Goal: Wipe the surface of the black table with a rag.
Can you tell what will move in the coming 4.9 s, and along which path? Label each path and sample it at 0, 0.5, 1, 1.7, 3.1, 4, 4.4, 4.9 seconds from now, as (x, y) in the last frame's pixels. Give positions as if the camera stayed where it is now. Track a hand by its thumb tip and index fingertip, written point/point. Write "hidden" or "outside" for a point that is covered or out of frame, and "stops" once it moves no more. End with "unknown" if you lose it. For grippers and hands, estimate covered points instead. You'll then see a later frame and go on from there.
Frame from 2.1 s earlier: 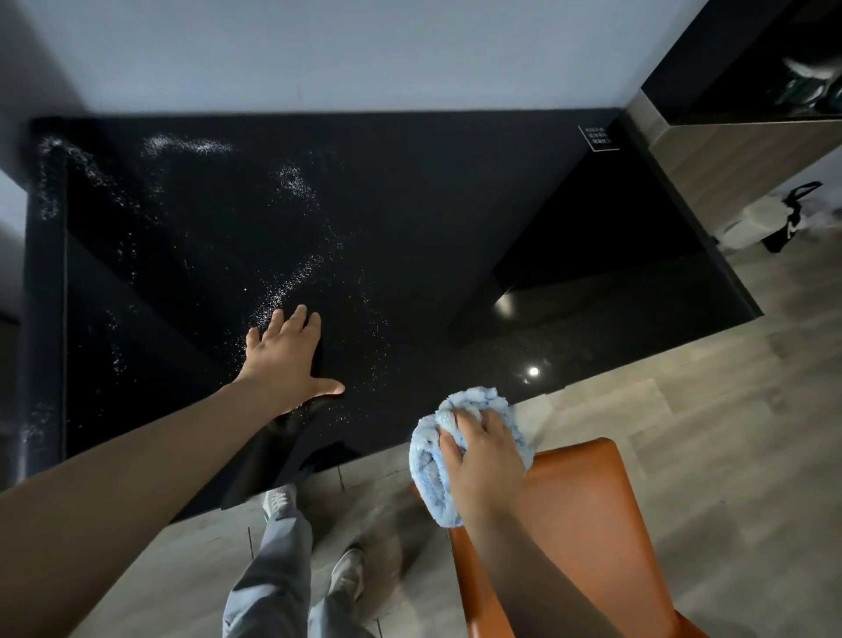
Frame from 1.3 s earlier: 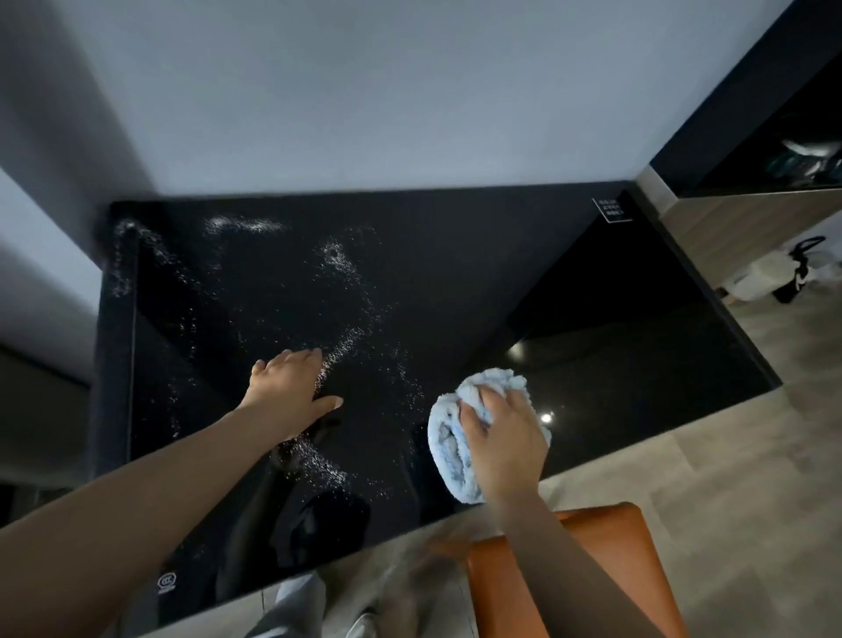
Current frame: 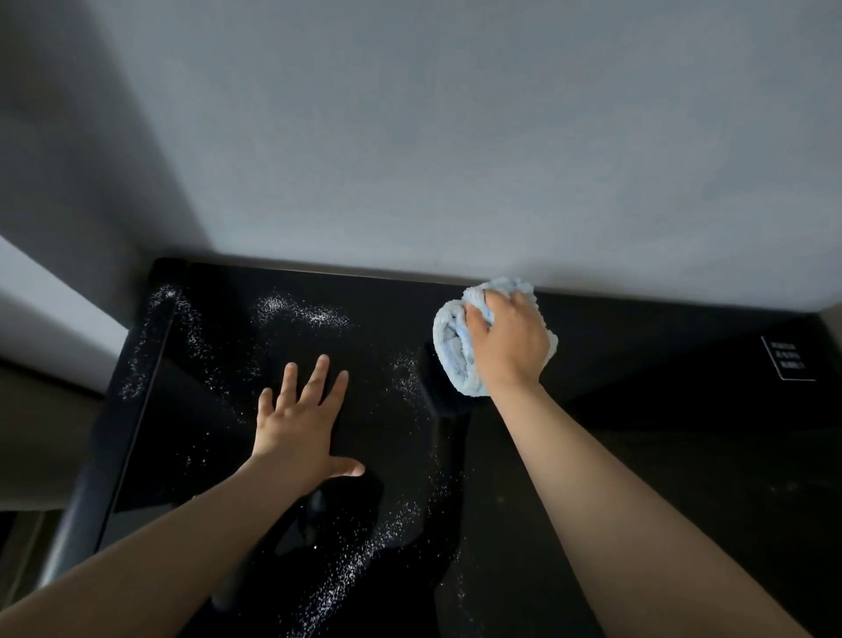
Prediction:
light blue fluffy rag: (491, 334) (466, 305) (471, 324) (481, 390) (489, 561) outside outside outside
left hand: (367, 464)/(342, 363) (367, 462)/(341, 364) (367, 463)/(341, 363) (367, 464)/(341, 364) outside/(342, 476) outside/(347, 481) outside/(329, 559) outside
right hand: (478, 303)/(485, 303) (444, 276)/(456, 278) (446, 295)/(459, 296) (455, 365)/(467, 356) (460, 533)/(475, 522) outside outside outside

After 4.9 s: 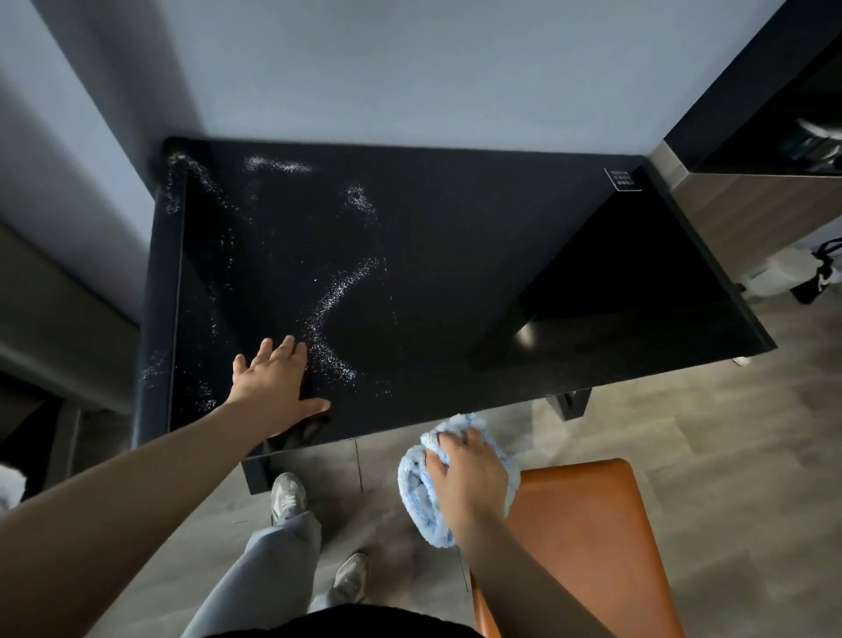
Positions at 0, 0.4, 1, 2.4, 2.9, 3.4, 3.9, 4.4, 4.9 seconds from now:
light blue fluffy rag: (457, 478) (443, 431) (378, 315) (366, 152) (366, 154) (372, 178) (376, 197) (382, 226) (388, 265)
left hand: (331, 398)/(301, 334) (308, 392)/(277, 328) (244, 306)/(227, 256) (306, 249)/(284, 188) (306, 250)/(284, 189) (305, 249)/(284, 188) (305, 250)/(284, 190) (306, 245)/(280, 193) (298, 315)/(287, 253)
right hand: (433, 446)/(438, 438) (429, 396)/(433, 384) (356, 288)/(368, 284) (347, 127)/(357, 133) (346, 131)/(356, 136) (351, 159)/(362, 160) (355, 188)/(365, 186) (362, 218)/(369, 211) (368, 260)/(375, 250)

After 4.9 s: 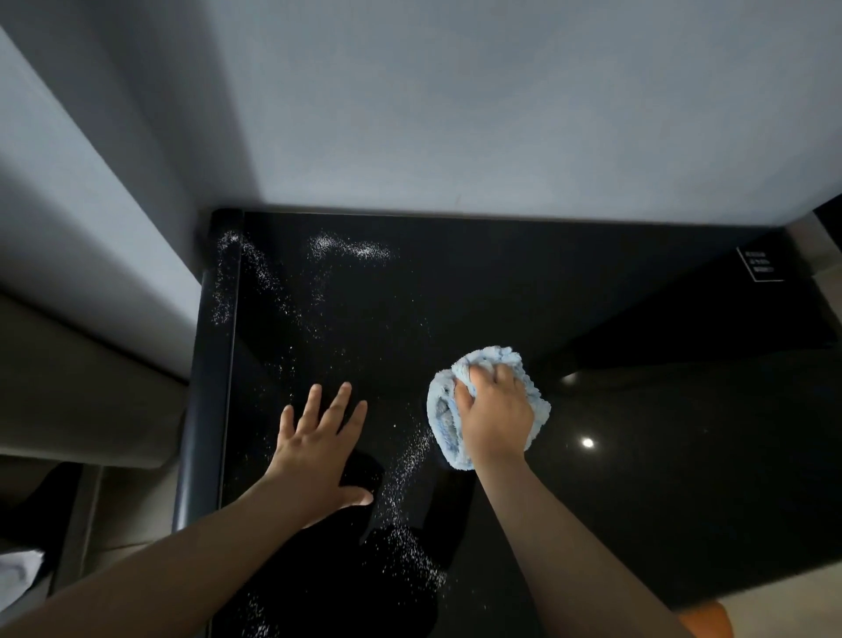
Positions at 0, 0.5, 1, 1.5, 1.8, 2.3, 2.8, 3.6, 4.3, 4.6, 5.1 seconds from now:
light blue fluffy rag: (485, 405) (493, 472) (500, 555) (504, 623) outside outside outside (439, 415) (417, 243) (415, 231) (409, 228)
left hand: (375, 492)/(362, 393) (358, 529)/(356, 409) (356, 529)/(356, 408) (355, 529)/(357, 409) (352, 546)/(334, 453) outside/(303, 603) outside/(249, 578) (265, 440)/(265, 380) (304, 414)/(285, 313) stops
right hand: (458, 392)/(470, 383) (464, 452)/(478, 441) (474, 529)/(486, 515) (475, 598)/(490, 578) outside/(486, 637) outside outside (417, 378)/(425, 384) (397, 207)/(410, 213) (397, 199)/(409, 202) (387, 199)/(404, 207)

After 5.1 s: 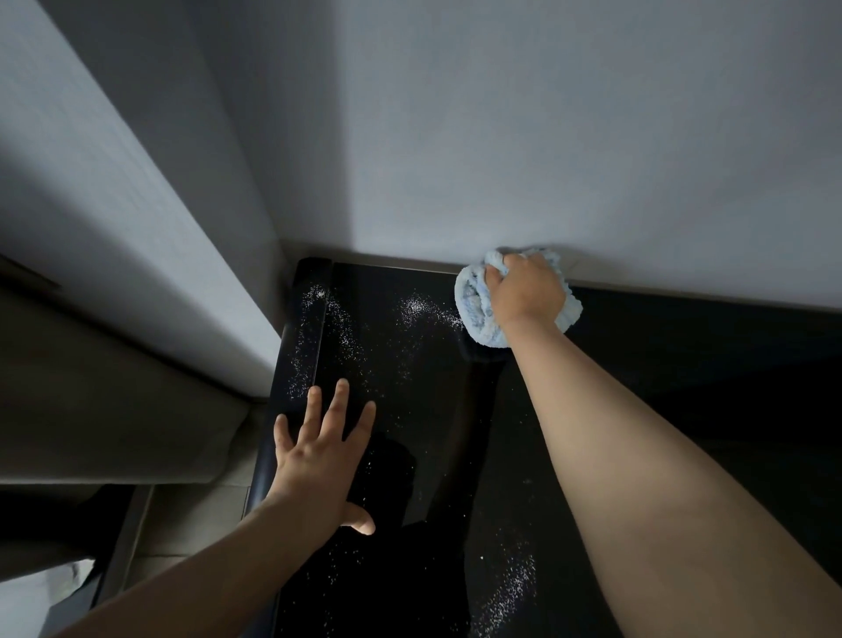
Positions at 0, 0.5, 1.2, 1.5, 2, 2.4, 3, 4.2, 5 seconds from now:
light blue fluffy rag: (514, 296) (523, 337) (530, 424) (532, 457) (537, 569) (536, 622) outside outside outside
left hand: (375, 524)/(369, 395) (375, 525)/(369, 395) (375, 527)/(369, 397) (376, 528)/(370, 396) (377, 526)/(373, 412) outside/(381, 552) outside/(378, 554) outside/(380, 560) outside/(371, 573)
right hand: (494, 262)/(510, 270) (500, 305)/(512, 299) (502, 394)/(519, 389) (506, 422)/(521, 413) (512, 526)/(528, 508) (515, 573)/(528, 558) outside/(540, 622) outside outside

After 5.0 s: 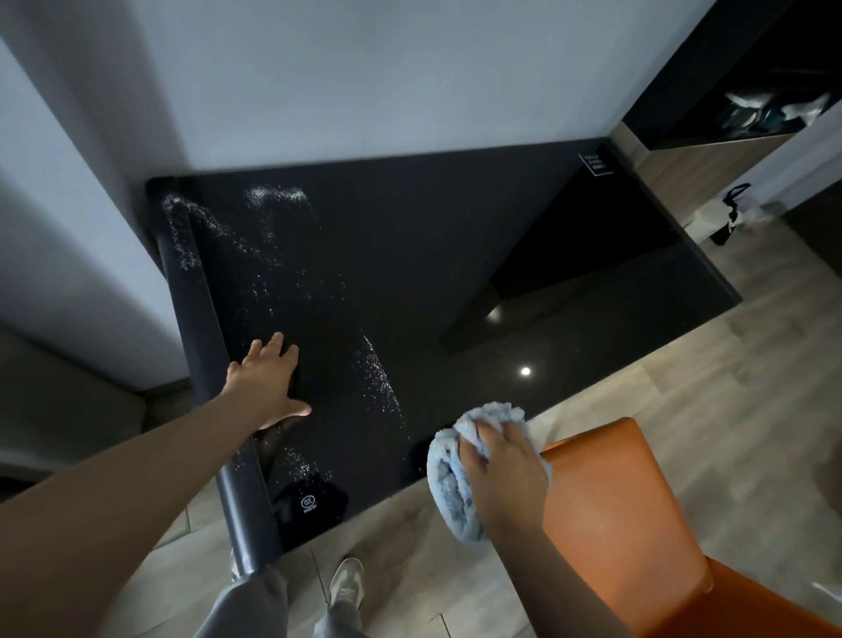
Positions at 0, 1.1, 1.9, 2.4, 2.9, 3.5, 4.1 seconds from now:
light blue fluffy rag: (484, 468) (316, 202) (298, 174) (314, 200) (328, 229) (342, 262) (355, 291)
left hand: (312, 411)/(293, 340) (248, 297)/(191, 236) (253, 296)/(197, 238) (254, 297)/(199, 240) (254, 301)/(200, 242) (252, 300)/(198, 243) (264, 329)/(228, 272)
right hand: (470, 437)/(471, 429) (293, 177)/(305, 179) (272, 150)/(287, 157) (287, 181)/(296, 176) (303, 215)/(312, 209) (317, 248)/(326, 241) (331, 277)/(340, 270)

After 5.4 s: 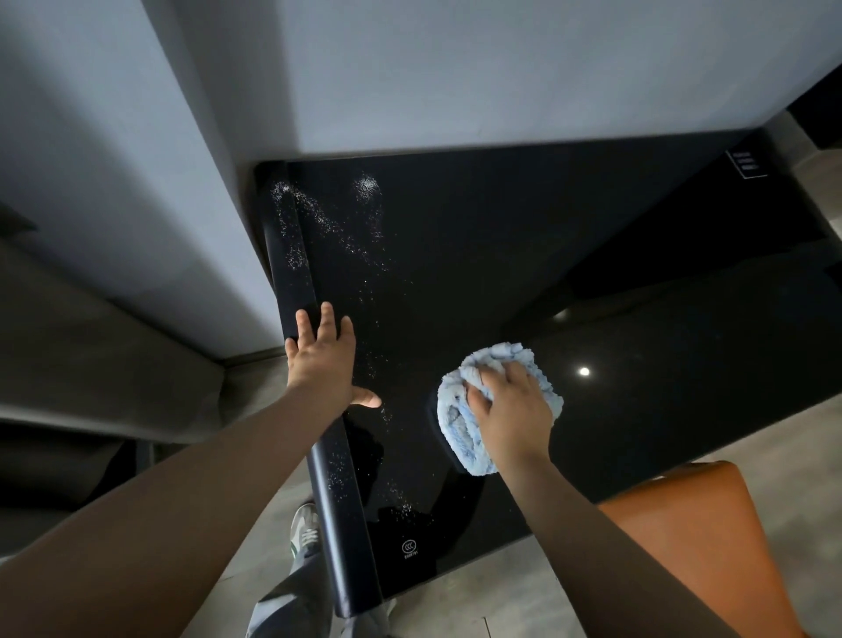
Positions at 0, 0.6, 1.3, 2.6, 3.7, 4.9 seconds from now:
light blue fluffy rag: (496, 405) (513, 459) (532, 526) (516, 461) (394, 188) (385, 199)
left hand: (380, 401)/(343, 311) (412, 489)/(380, 386) (408, 503)/(379, 390) (376, 417)/(350, 369) (352, 326)/(293, 253) (351, 321)/(292, 248)
right hand: (472, 388)/(478, 373) (486, 442)/(495, 424) (503, 515)/(513, 498) (498, 421)/(504, 411) (372, 155)/(382, 160) (357, 175)/(365, 166)

